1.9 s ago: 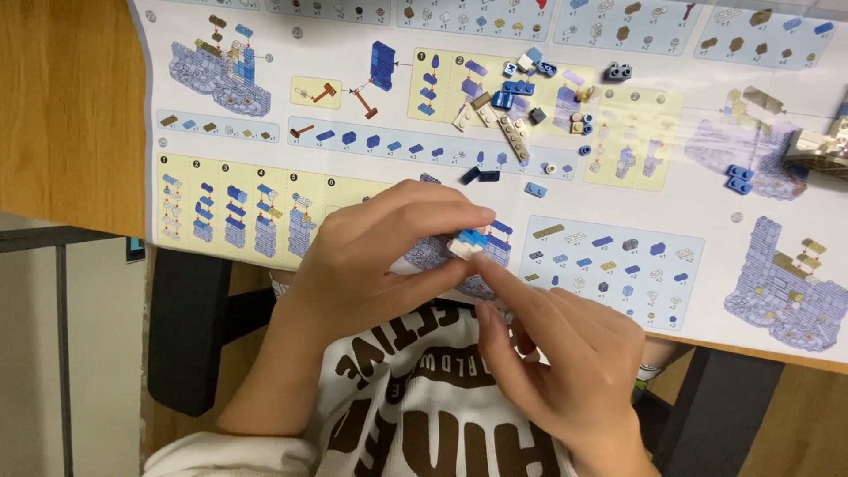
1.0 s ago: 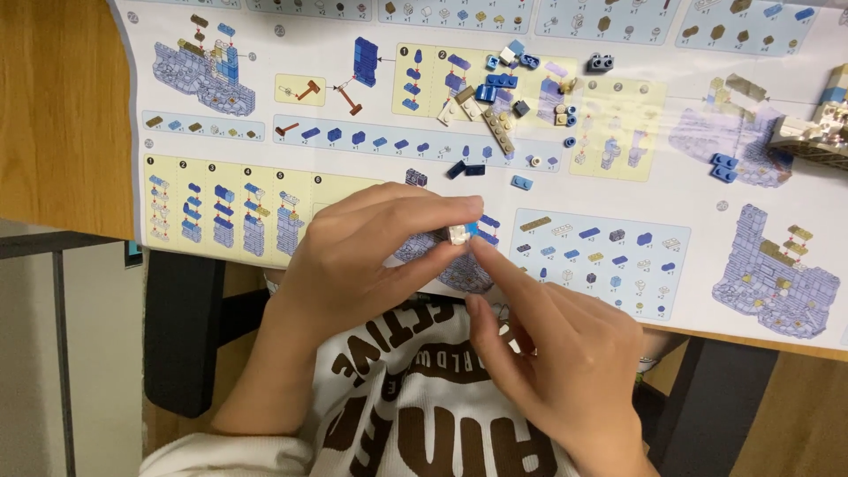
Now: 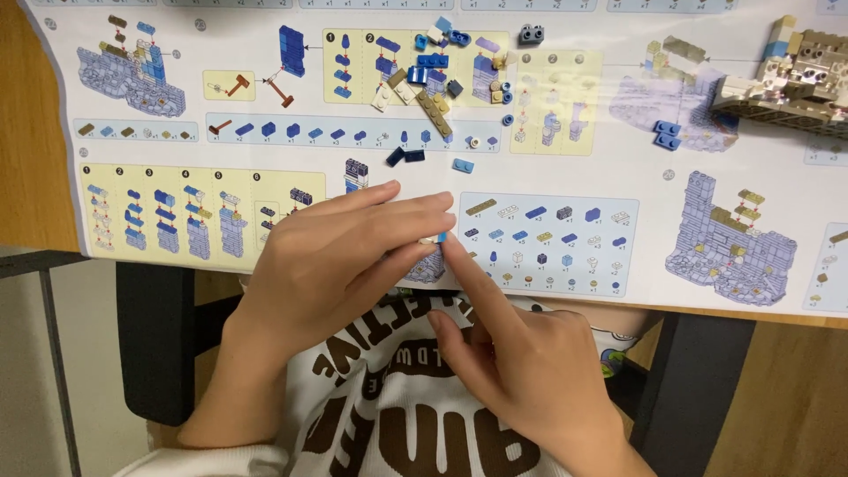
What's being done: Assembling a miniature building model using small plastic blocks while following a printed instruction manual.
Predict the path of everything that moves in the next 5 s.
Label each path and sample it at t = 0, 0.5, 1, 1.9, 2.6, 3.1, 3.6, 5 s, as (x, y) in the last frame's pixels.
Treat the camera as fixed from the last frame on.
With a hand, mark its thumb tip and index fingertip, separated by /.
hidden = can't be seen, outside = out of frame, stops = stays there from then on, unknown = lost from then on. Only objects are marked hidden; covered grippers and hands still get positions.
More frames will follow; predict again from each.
left hand: (421, 246)/(438, 218) (426, 246)/(445, 218) (422, 244)/(441, 219) (438, 239)/(441, 211) (443, 235)/(436, 208) (443, 233)/(438, 209) (443, 235)/(440, 210) (434, 232)/(438, 206)
right hand: (444, 322)/(454, 246) (508, 345)/(520, 259) (509, 312)/(519, 252) (540, 292)/(528, 260) (563, 299)/(539, 281) (565, 290)/(542, 262) (553, 262)/(538, 250) (553, 270)/(534, 255)

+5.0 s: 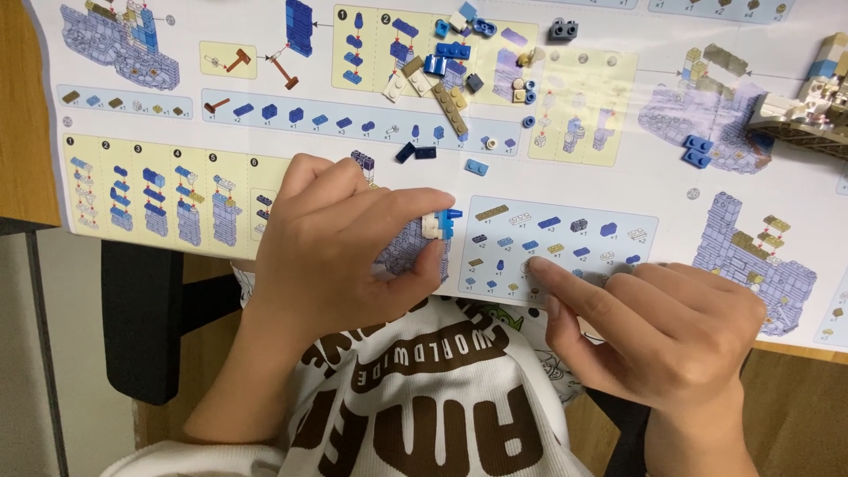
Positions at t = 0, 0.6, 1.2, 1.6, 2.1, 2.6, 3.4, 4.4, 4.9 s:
left hand: (435, 234)/(441, 207) (435, 233)/(442, 207) (439, 233)/(440, 210) (443, 237)/(433, 212) (443, 235)/(433, 213) (446, 238)/(433, 215) (450, 239)/(422, 217) (463, 249)/(427, 221) (454, 241)/(436, 223)
right hand: (557, 284)/(538, 267) (558, 283)/(538, 266) (557, 284)/(538, 266) (558, 283)/(538, 268) (558, 283)/(538, 265) (554, 280)/(540, 264) (558, 314)/(534, 293) (527, 302)/(520, 259) (486, 295)/(476, 251)

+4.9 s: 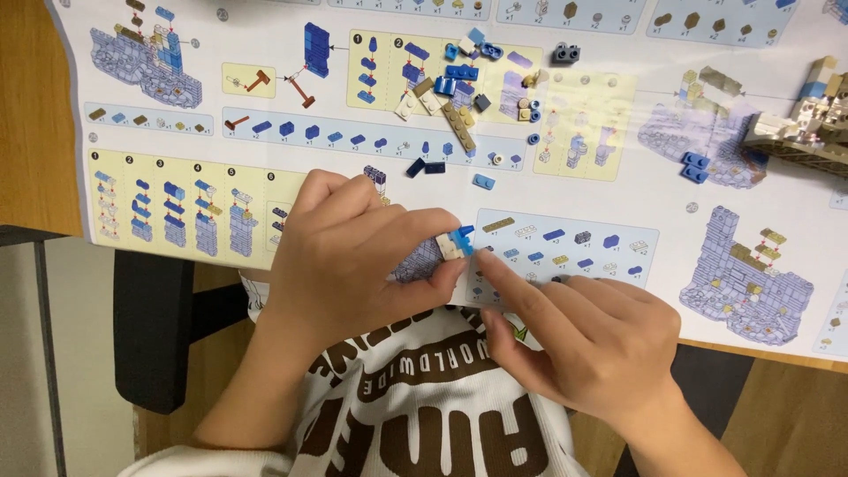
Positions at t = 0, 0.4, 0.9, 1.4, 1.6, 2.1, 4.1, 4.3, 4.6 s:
small white and blue block assembly: (456, 244) (455, 245) (450, 242) (435, 239) (431, 234) (425, 238) (429, 236) (433, 219) (443, 214)
left hand: (461, 249)/(444, 232) (458, 252)/(448, 231) (450, 250)/(447, 223) (435, 246)/(430, 219) (432, 248)/(426, 216) (428, 250)/(421, 223) (430, 251)/(427, 220) (433, 234)/(430, 201) (444, 227)/(434, 202)
right hand: (492, 302)/(482, 259) (684, 208)/(688, 182) (691, 171)/(709, 151) (691, 182)/(717, 185) (685, 183)/(716, 181) (688, 189)/(709, 181) outside unknown

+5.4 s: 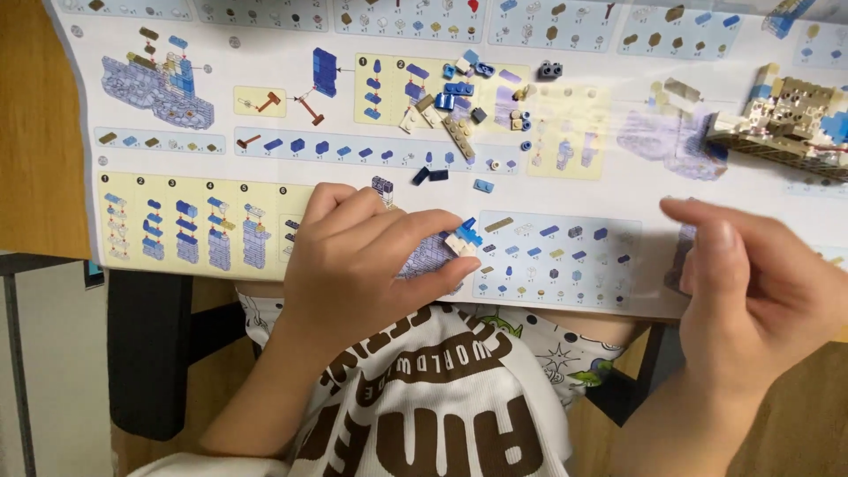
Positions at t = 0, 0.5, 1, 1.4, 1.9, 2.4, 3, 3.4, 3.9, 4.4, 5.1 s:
small white and blue block assembly: (464, 240) (475, 233) (470, 232) (468, 225) (474, 225) (478, 223) (481, 223) (476, 221) stops
left hand: (479, 262)/(449, 228) (478, 251)/(454, 224) (485, 267)/(453, 226) (454, 252)/(460, 239) (452, 241)/(459, 246) (447, 236)/(454, 247) (454, 237)/(452, 247) (460, 241)/(456, 245) (456, 241)/(458, 244) (459, 240)/(457, 243) (485, 266)/(453, 225)
right hand: (717, 218)/(682, 202) (709, 299)/(648, 271) (707, 278)/(647, 264) (679, 271)/(634, 263) (698, 280)/(643, 268) (764, 311)/(688, 273) (772, 318)/(674, 283) (756, 303)/(672, 277) (697, 247)/(636, 274) (536, 260)/(510, 248) (516, 274)/(484, 235)

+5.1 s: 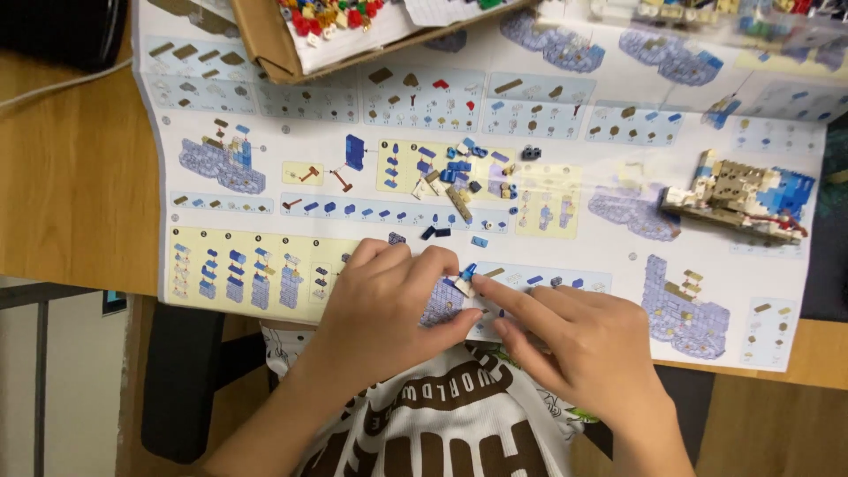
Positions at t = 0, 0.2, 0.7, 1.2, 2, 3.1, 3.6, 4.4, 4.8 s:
small white and blue block assembly: (465, 280) (469, 278) (471, 284) (357, 196) (367, 188) stops
left hand: (479, 310)/(452, 275) (481, 292)/(446, 278) (469, 307)/(461, 282) (366, 208)/(348, 195) (632, 31)/outside outside (547, 2)/outside (553, 4)/outside (561, 11)/outside
right hand: (504, 318)/(477, 284) (509, 327)/(484, 278) outside outside outside outside outside outside outside

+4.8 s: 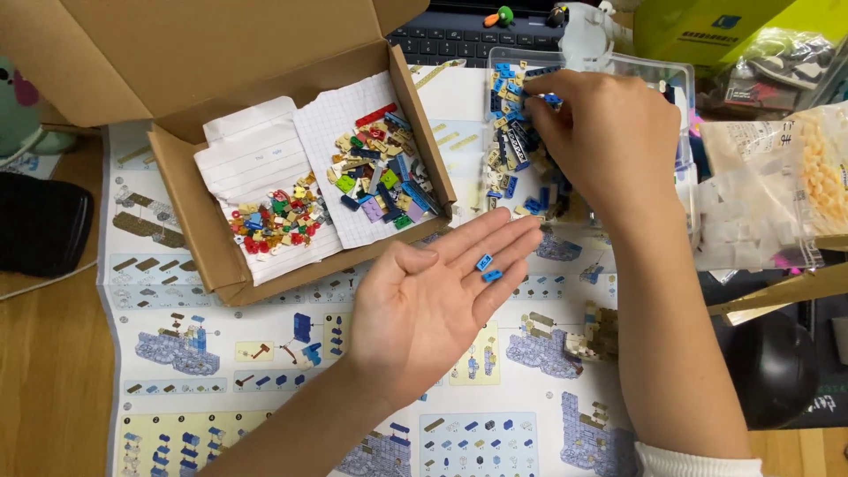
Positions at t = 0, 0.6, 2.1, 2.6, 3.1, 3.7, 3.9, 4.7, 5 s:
small white and blue block assembly: (307, 355) (307, 355) (307, 355) (307, 355) (307, 355) (307, 355) (307, 355) (394, 442) (428, 457)
small light blue plate: (484, 262) (479, 262) hidden hidden (459, 438) stops
small light blue plate: (492, 276) (488, 275) hidden hidden (456, 395) stops
small light blue plate: hidden hidden hidden hidden (461, 402) (465, 393) (475, 387) (471, 442) (448, 449)
left hand: (436, 254)/(507, 216) (434, 250)/(503, 213) (469, 404)/(507, 373) (456, 437)/(511, 378) (317, 454)/(350, 412) (325, 457)/(328, 408) (330, 418)/(322, 379) (396, 462)/(396, 428) outside/(428, 438)
right hand: (535, 101)/(533, 90) (529, 103)/(531, 96) (559, 370)/(550, 363) (579, 380)/(568, 362) (493, 399)/(490, 384) (471, 389)/(472, 374) (479, 383)/(482, 368) (476, 430)/(484, 430) (452, 447)/(466, 437)

